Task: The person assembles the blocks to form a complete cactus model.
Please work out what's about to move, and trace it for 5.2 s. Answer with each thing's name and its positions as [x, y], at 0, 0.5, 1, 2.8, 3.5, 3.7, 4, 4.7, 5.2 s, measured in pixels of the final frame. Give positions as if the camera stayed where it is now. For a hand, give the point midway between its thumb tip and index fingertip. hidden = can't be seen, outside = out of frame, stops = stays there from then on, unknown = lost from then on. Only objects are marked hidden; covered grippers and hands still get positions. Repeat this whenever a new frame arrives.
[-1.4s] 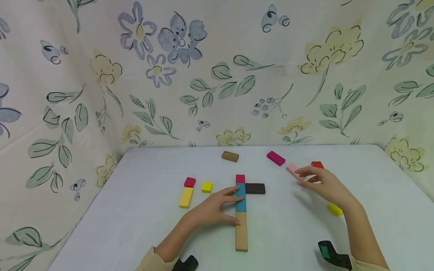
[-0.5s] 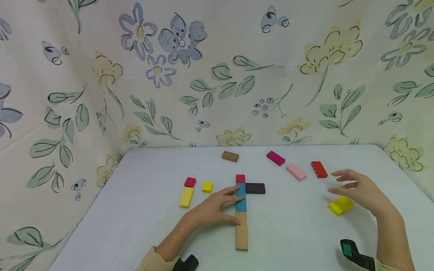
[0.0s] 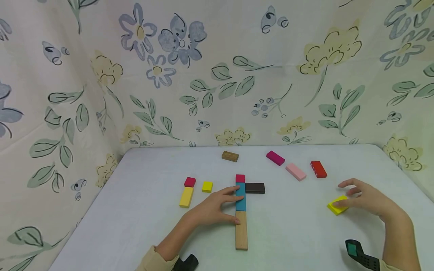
bright yellow rectangular block: [340, 205] [339, 204] [335, 200] [326, 190] [323, 179] [319, 174] [311, 173] [295, 174] [288, 175]
right hand: [338, 195] [335, 202] [329, 199] [328, 190] [324, 180] [320, 175] [311, 174] [294, 176] [288, 178]

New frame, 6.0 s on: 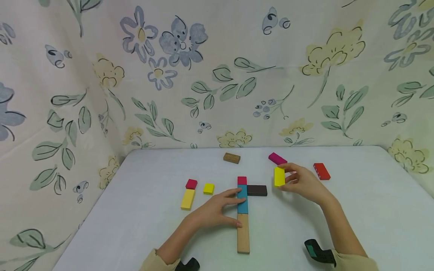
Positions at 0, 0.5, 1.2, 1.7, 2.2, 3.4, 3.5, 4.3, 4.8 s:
bright yellow rectangular block: [279, 177] [273, 173] [269, 172] [269, 174] [269, 174] [266, 175] [266, 175] [265, 175] [264, 177]
right hand: [279, 179] [273, 175] [269, 174] [269, 175] stops

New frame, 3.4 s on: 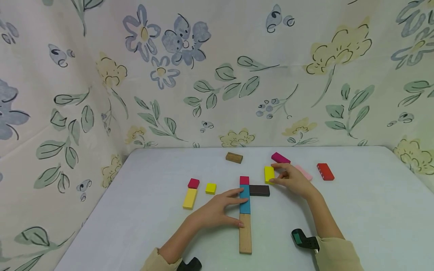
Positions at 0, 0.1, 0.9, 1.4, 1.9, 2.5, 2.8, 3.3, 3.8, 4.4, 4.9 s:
right hand: [271, 175] [271, 175] [270, 175] [268, 176] [268, 177] [268, 177] [272, 170] [290, 158] [315, 157] [324, 165] [325, 170]

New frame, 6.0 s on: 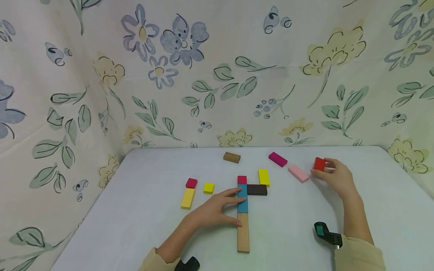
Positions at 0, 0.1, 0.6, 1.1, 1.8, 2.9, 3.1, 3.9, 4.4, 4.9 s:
red rectangular block: [319, 165] [319, 164] [314, 159] [301, 157] [287, 157] [276, 157] [274, 156] [261, 158] stops
right hand: [321, 165] [320, 164] [315, 159] [302, 157] [287, 158] [275, 158] [272, 157] [260, 159] stops

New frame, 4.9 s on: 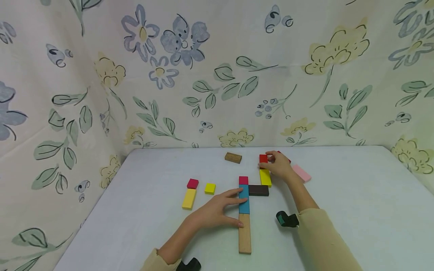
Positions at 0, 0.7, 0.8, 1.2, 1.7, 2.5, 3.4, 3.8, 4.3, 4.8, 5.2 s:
right hand: [263, 160] [263, 161] [262, 161] [262, 162] [263, 162] [263, 163] [276, 160] [285, 159] [298, 156] [302, 164] [300, 171]

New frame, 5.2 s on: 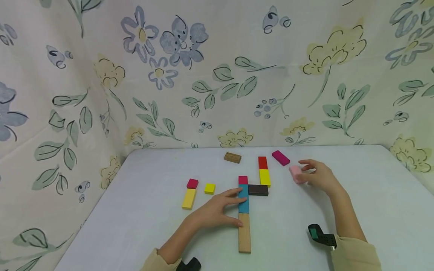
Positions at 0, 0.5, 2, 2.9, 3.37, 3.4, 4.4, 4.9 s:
light pink rectangular block: [297, 174] [296, 174] [294, 168] [282, 166] [269, 164] [268, 164] [250, 164] [244, 164]
right hand: [299, 170] [297, 175] [294, 170] [281, 168] [269, 167] [267, 166] [249, 165] [243, 166]

